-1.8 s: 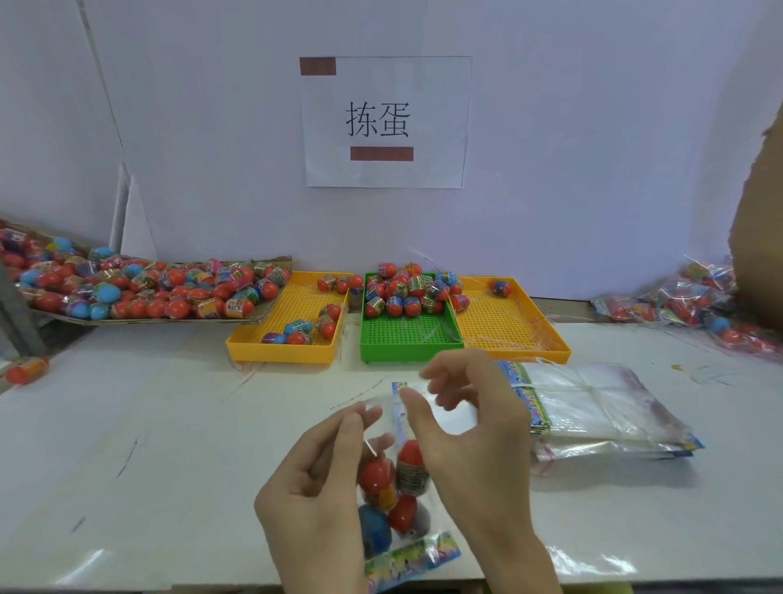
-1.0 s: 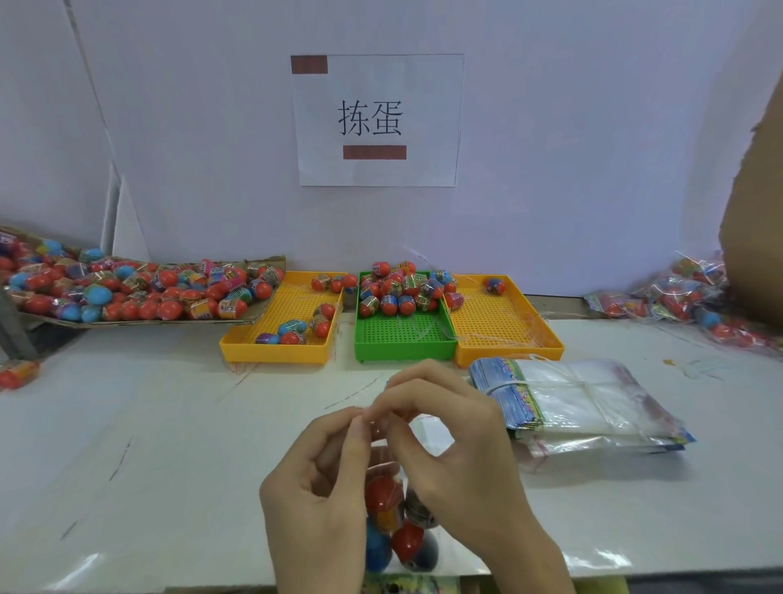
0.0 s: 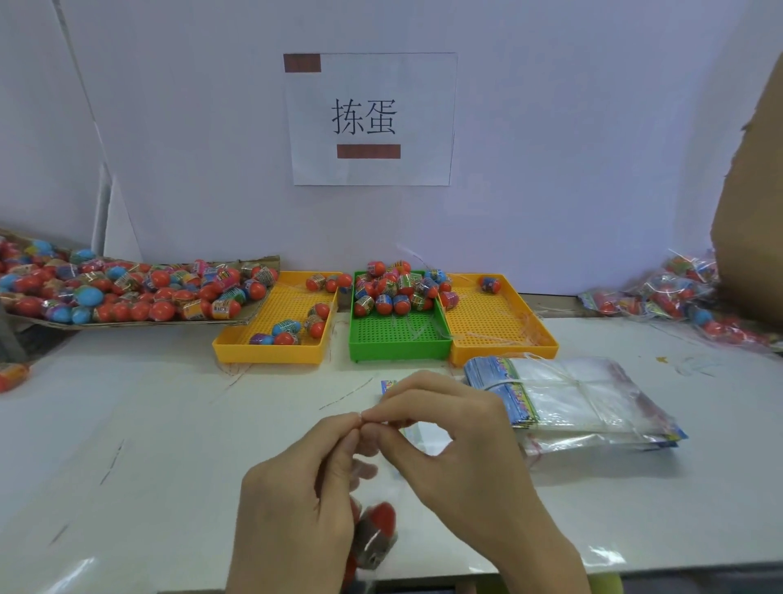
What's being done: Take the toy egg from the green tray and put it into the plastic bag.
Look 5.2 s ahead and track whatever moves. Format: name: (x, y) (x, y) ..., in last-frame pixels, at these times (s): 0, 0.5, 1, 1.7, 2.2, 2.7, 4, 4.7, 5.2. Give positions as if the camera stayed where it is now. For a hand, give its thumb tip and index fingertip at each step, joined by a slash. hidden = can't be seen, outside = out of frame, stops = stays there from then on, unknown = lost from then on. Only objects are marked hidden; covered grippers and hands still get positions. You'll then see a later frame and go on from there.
clear plastic bag of toy eggs: (371, 533) (373, 536) (373, 529) (387, 535) (383, 502) (401, 485) (405, 480) (401, 497) (397, 497)
left hand: (349, 435)/(389, 435) (370, 451)/(387, 437) (360, 446)/(389, 431) (375, 447)/(396, 451) (316, 420)/(330, 410) (325, 407)/(280, 401) (350, 388)/(396, 390) (379, 437)/(391, 439) (369, 435)/(383, 444)
right hand: (368, 421)/(362, 416) (380, 435)/(377, 446) (369, 428)/(369, 431) (381, 432)/(376, 440) (414, 395)/(418, 385) (414, 390)/(408, 400) (396, 393)/(387, 395) (392, 429)/(380, 432) (389, 429)/(377, 439)

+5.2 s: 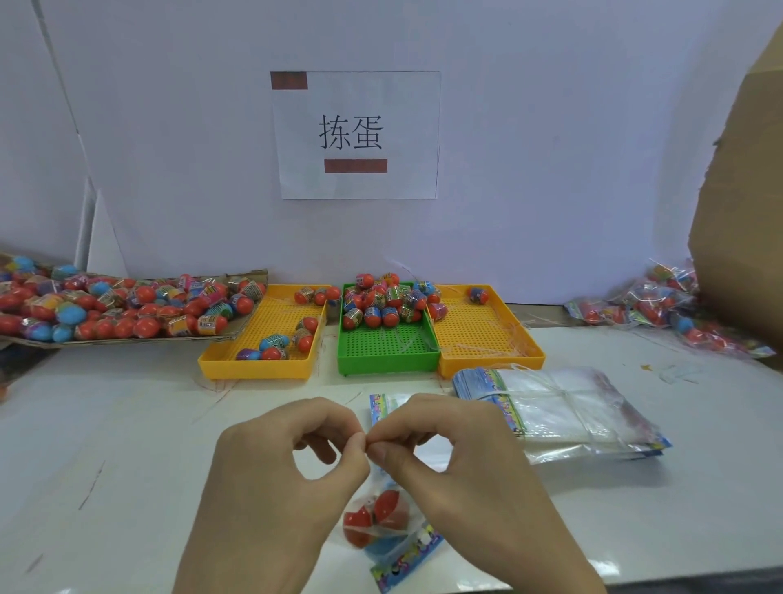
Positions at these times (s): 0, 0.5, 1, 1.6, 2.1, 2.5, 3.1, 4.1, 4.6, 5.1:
clear plastic bag of toy eggs: (383, 517) (384, 513) (387, 515) (388, 515) (388, 520) (387, 527) (399, 514) (456, 445) (445, 452) (433, 453)
left hand: (355, 453)/(368, 463) (362, 438)/(363, 442) (364, 455)/(369, 450) (328, 443)/(330, 444) (368, 456)/(368, 449) (362, 455)/(356, 465) (336, 408)/(336, 410) (275, 403)/(281, 399) (301, 398)/(303, 381) (391, 438)/(384, 400)
right hand: (374, 447)/(362, 457) (374, 438)/(362, 445) (373, 451)/(361, 459) (380, 444)/(368, 452) (377, 450)/(362, 458) (371, 460)/(362, 477) (388, 434)/(380, 445) (462, 375)/(456, 377) (454, 379)/(447, 374) (451, 375)/(442, 376)

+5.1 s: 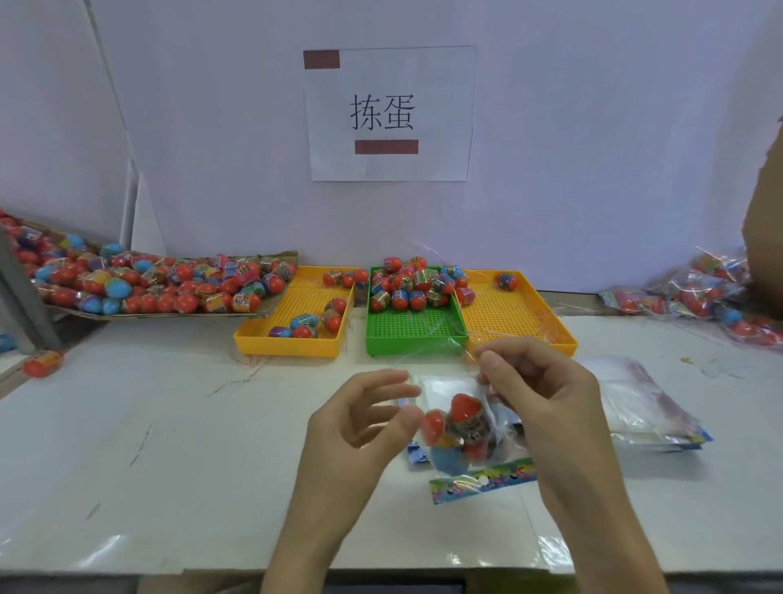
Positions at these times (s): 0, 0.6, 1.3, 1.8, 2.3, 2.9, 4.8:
clear plastic bag of toy eggs: (462, 431) (404, 433) (419, 443) (418, 442) (436, 434) (398, 439) (426, 431)
left hand: (422, 414)/(415, 378) (359, 372)/(375, 372) (389, 391)/(396, 391) (380, 395)/(387, 387) (401, 404)/(411, 388) (344, 403)/(372, 393) (401, 415)/(362, 414)
right hand: (483, 356)/(474, 356) (442, 382)/(440, 392) (446, 386)/(433, 388) (436, 388)/(431, 385) (453, 382)/(444, 376) (421, 384)/(416, 379) unknown

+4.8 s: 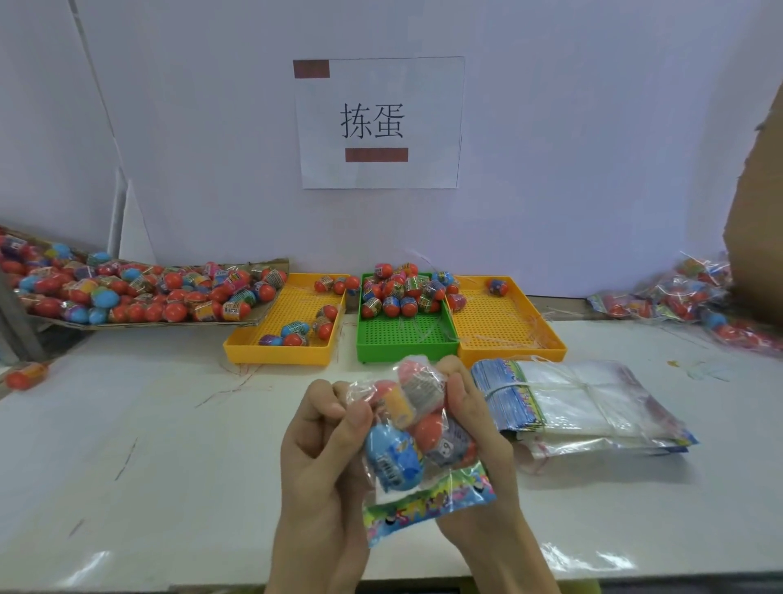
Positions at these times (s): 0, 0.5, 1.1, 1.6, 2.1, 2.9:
clear plastic bag of toy eggs: (414, 441) (384, 428) (352, 399) (385, 405) (375, 405) (464, 380)
left hand: (387, 425)/(351, 424) (368, 408)/(316, 405) (334, 398)/(326, 411) (330, 377)/(337, 342) (328, 378)/(348, 382) (317, 400)/(348, 406)

